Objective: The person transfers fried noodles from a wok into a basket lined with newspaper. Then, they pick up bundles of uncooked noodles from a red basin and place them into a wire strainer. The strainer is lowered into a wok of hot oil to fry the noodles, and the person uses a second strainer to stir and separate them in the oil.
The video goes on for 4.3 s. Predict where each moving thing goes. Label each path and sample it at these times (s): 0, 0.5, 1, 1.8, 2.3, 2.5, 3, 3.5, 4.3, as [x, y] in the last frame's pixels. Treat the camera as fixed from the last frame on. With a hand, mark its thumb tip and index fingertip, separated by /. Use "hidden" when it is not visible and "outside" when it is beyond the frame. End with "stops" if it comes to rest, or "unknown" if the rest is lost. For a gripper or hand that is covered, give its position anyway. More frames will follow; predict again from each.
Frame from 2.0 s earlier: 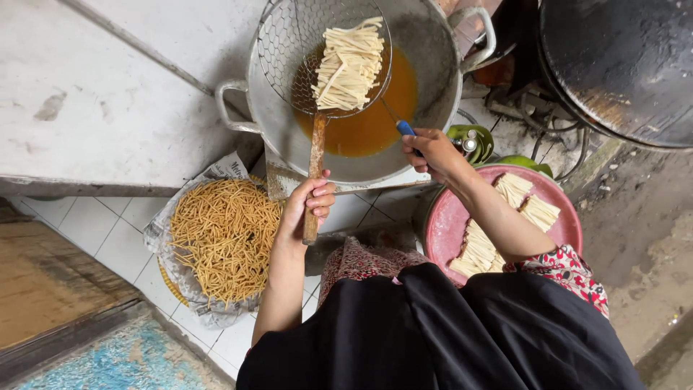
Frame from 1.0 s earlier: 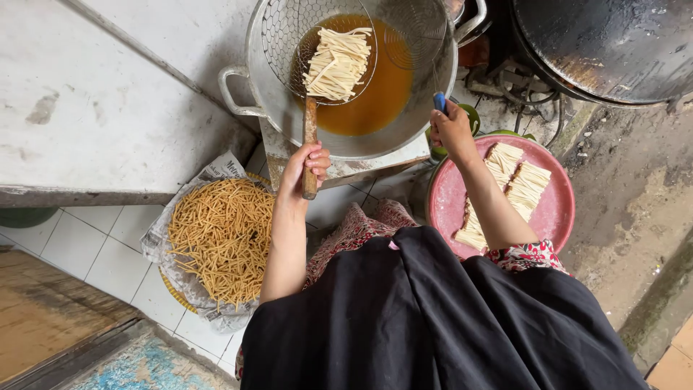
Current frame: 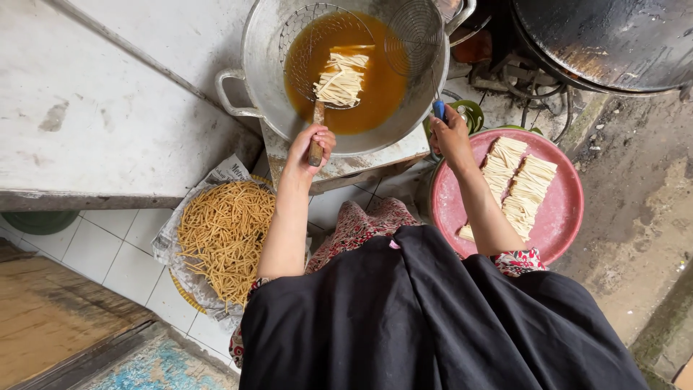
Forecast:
large wire strainer with wooden handle: [325, 85] [326, 88] [327, 93] [317, 90] [321, 94] [317, 93] stops
small wire skimmer with blue handle: [431, 68] [429, 69] [415, 62] [410, 67] [402, 68] [406, 65] [405, 66] [394, 73] [409, 62]
bunch of pale noodle strips: [342, 77] [341, 88] [341, 88] [333, 84] [338, 83] [336, 83] [331, 81] [325, 84] [334, 79]
left hand: [325, 128]/[318, 132] [322, 129]/[322, 136] [326, 152]/[325, 155] [325, 156]/[322, 162] [325, 150]/[319, 154] [318, 151]/[312, 155] [320, 154]/[316, 158] stops
right hand: [432, 118]/[440, 106] [432, 119]/[442, 104] [425, 121]/[435, 104] [420, 124]/[430, 108] [416, 124]/[426, 107] [416, 123]/[427, 107] [415, 124]/[426, 108] [404, 130]/[416, 114] [421, 120]/[432, 103]

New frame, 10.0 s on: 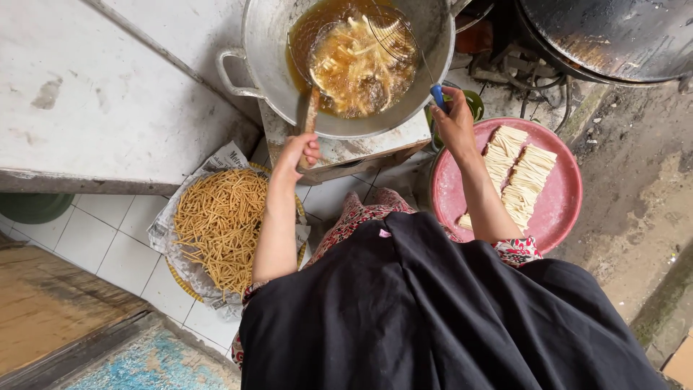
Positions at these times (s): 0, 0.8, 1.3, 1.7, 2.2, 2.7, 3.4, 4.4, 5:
large wire strainer with wooden handle: [321, 73] [315, 71] [313, 67] [309, 64] [313, 61] [310, 63] [300, 59] [291, 47] [293, 58]
small wire skimmer with blue handle: [418, 52] [420, 51] [417, 48] [416, 49] [420, 43] [428, 42] [421, 49] [416, 57] [413, 55]
bunch of pale noodle strips: [358, 61] [355, 59] [353, 59] [355, 56] [369, 51] [376, 47] [356, 56] [339, 62] [330, 63]
left hand: [318, 137]/[315, 142] [319, 138]/[316, 142] [318, 138]/[316, 143] [312, 136]/[310, 140] [318, 136]/[315, 140] [315, 137]/[311, 140] [299, 132]/[299, 136] stops
right hand: [432, 110]/[441, 90] [431, 108]/[441, 89] [428, 106]/[438, 86] [429, 105]/[438, 86] [436, 97]/[443, 79] [442, 93]/[449, 74] [431, 105]/[441, 86] [424, 115]/[435, 97] [421, 114]/[432, 96]

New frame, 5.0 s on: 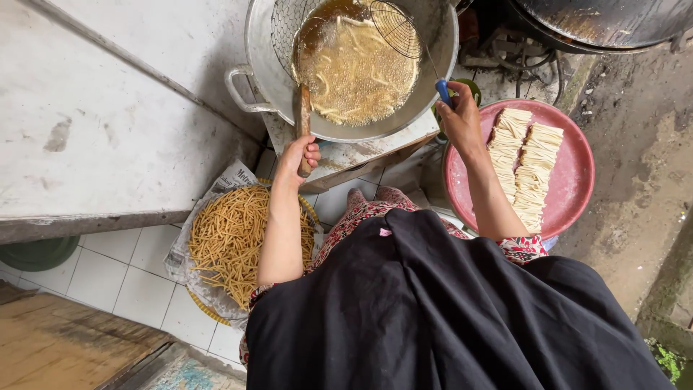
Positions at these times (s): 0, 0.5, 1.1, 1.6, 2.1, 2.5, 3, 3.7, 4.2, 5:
large wire strainer with wooden handle: [302, 67] [298, 55] [297, 54] [301, 44] [309, 37] [321, 35] [322, 33] [324, 37] [256, 36] [226, 46]
small wire skimmer with blue handle: [423, 49] [422, 47] [419, 48] [426, 47] [440, 24] [379, 10] [402, 6] [412, 3] [434, 6] [328, 18]
bunch of pale noodle strips: [358, 68] [358, 68] [358, 68] [358, 68] [358, 68] [358, 68] [358, 68] [358, 68] [358, 68] [340, 65]
left hand: [315, 137]/[313, 142] [316, 134]/[313, 138] [308, 139]/[308, 139] [307, 145]/[301, 139] [304, 154]/[290, 142] [304, 154]/[290, 139] [303, 153]/[288, 137] [301, 153]/[287, 136] [294, 142]/[288, 134] [285, 137]/[274, 128]
right hand: [437, 105]/[446, 86] [436, 104]/[444, 85] [435, 104]/[444, 85] [440, 102]/[448, 83] [443, 78]/[451, 56] [414, 50]/[407, 19] [430, 43]/[427, 14] [442, 41]/[438, 11] [455, 46]/[458, 36] [378, 49]/[363, 40]

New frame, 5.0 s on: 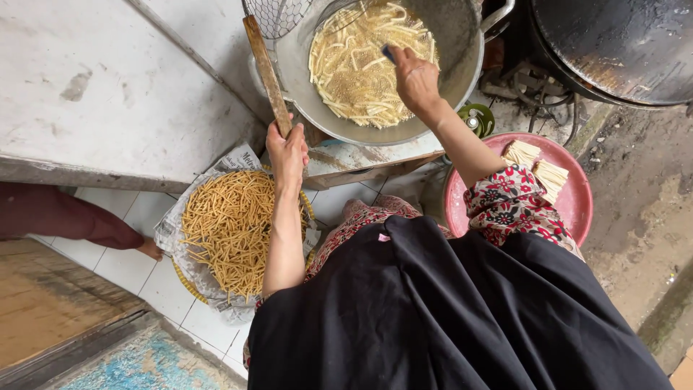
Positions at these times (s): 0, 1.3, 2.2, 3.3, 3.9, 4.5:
small wire skimmer with blue handle: [363, 19] [403, 64] [399, 58] [420, 67] [396, 9] [375, 33]
bunch of pale noodle strips: [368, 65] [373, 59] [374, 59] [368, 54] [360, 51] [366, 48]
right hand: [406, 58]/[393, 47] [453, 110]/[446, 90] [430, 118]/[434, 101] [445, 99]/[441, 93] [433, 64]/[421, 43] [430, 65]/[411, 51]

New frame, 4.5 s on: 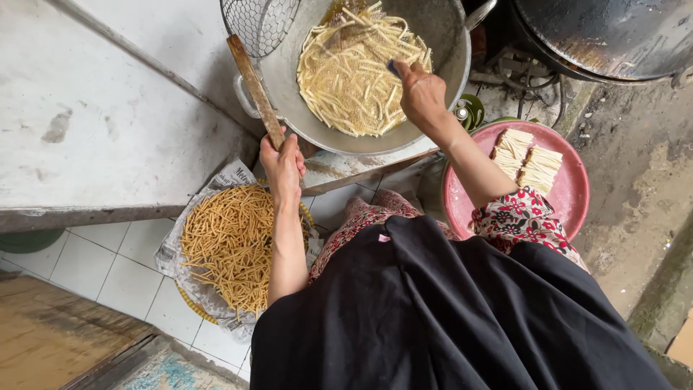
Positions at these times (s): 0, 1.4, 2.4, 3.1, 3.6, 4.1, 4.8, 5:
large wire strainer with wooden handle: [245, 39] [250, 60] [254, 62] [249, 67] [249, 68] [246, 66] stops
small wire skimmer with blue handle: [363, 43] [361, 80] [384, 90] [406, 105] [404, 66] [382, 52] [394, 38] [377, 36]
bunch of pale noodle strips: [360, 70] [362, 80] [362, 83] [356, 86] [355, 83] [355, 76] stops
left hand: [292, 136]/[286, 129] [295, 151]/[287, 143] [293, 155]/[285, 147] [288, 158]/[283, 150] [288, 159]/[282, 151] [286, 162]/[280, 153] [283, 161]/[277, 152] [280, 161]/[275, 153]
right hand: [421, 72]/[400, 58] [398, 129]/[396, 112] [422, 143]/[422, 126] [438, 141]/[438, 126] [436, 111]/[429, 94] [421, 85]/[410, 68] [423, 82]/[417, 66] [413, 83]/[400, 56]

